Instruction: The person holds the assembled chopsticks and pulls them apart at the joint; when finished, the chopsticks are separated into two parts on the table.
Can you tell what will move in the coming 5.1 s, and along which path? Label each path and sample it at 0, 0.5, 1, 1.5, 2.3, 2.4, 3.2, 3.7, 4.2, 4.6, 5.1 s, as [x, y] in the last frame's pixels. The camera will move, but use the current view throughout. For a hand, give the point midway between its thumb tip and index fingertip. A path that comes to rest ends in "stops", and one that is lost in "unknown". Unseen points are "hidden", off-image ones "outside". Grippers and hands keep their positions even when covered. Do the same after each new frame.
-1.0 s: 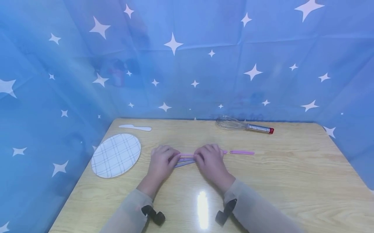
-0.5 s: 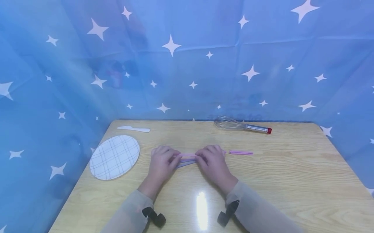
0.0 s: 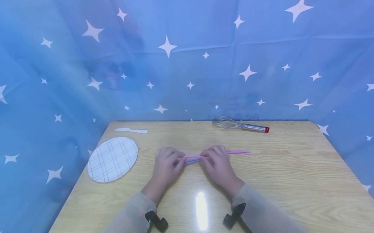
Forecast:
pink two-part chopstick: [193, 158] [204, 163] [219, 172] [220, 173] [220, 172] [220, 171] [232, 160] [229, 159] [227, 156] stops
left hand: [190, 158] [201, 165] [217, 173] [218, 174] [217, 173] [217, 173] [219, 168] [223, 162] [224, 157] [225, 155] [227, 153]
right hand: [205, 158] [216, 164] [232, 173] [234, 175] [235, 173] [235, 173] [245, 162] [244, 161] [243, 158] [243, 154] [243, 154]

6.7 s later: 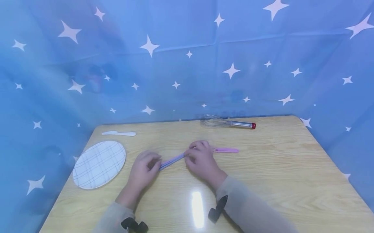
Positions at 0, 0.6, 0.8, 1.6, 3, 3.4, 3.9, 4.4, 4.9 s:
pink two-part chopstick: [168, 162] [165, 160] [162, 161] [162, 162] [161, 161] [163, 161] [164, 162] [171, 164] [185, 165]
blue two-part chopstick: [169, 163] [165, 162] [162, 162] [160, 164] [156, 163] stops
grey-blue two-part chopstick: [169, 164] [164, 163] [162, 164] [160, 165] stops
left hand: [166, 161] [164, 164] [162, 162] [163, 164] [162, 162] [163, 162] [165, 162] [171, 164] [186, 165]
right hand: [189, 157] [174, 160] [170, 161] [168, 164] [167, 163] [172, 163] [174, 164] [180, 166] [194, 166]

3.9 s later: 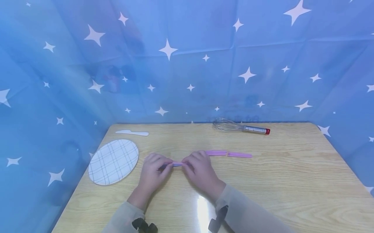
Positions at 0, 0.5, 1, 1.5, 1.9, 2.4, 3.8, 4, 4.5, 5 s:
pink two-part chopstick: [177, 163] [183, 165] [198, 167] [216, 167] [227, 166] [227, 165] [228, 159] [229, 157] stops
left hand: [177, 163] [183, 166] [198, 167] [218, 167] [227, 166] [227, 164] [224, 161] [225, 158] stops
right hand: [186, 166] [192, 167] [206, 169] [226, 169] [236, 169] [236, 166] [241, 158] stops

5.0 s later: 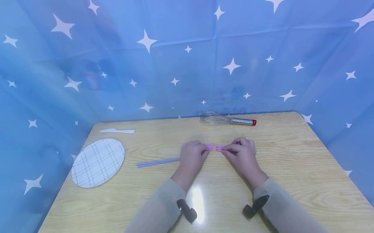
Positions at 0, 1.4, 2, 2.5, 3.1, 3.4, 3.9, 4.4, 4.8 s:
left hand: [214, 150] [209, 161] [173, 161] [165, 160] [166, 163] [167, 163] [167, 163] [167, 162] [164, 158]
right hand: [228, 152] [217, 154] [196, 158] [173, 161] [171, 163] [172, 163] [172, 163] [172, 162] [173, 158]

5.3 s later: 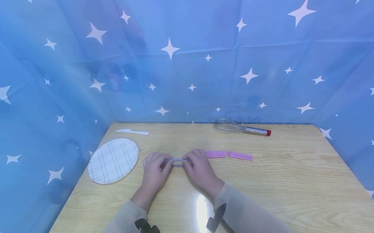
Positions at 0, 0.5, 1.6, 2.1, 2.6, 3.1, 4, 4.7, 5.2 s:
blue two-part chopstick: [178, 159] [178, 161] [183, 166] [194, 167] [209, 168] [226, 168] [232, 164] [232, 162] [234, 160]
left hand: [178, 161] [178, 162] [183, 165] [193, 166] [206, 167] [222, 166] [228, 163] [226, 162] [226, 159]
right hand: [187, 161] [187, 162] [194, 166] [205, 168] [220, 169] [236, 169] [239, 166] [240, 164] [240, 163]

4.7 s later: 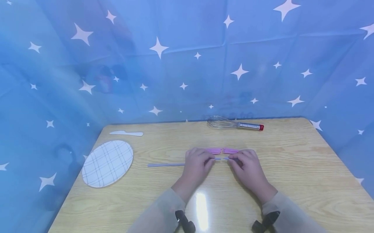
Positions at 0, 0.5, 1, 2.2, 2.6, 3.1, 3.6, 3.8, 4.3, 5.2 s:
blue two-part chopstick: [221, 159] [223, 157] [224, 155] [226, 153] [229, 156] [219, 158] stops
left hand: [220, 158] [220, 156] [220, 155] [222, 154] [225, 153] [220, 155] [202, 156] [192, 158] [171, 157] [174, 163]
right hand: [234, 160] [234, 159] [234, 158] [237, 155] [237, 156] [233, 158] [218, 161] [212, 162] [192, 163] [190, 163]

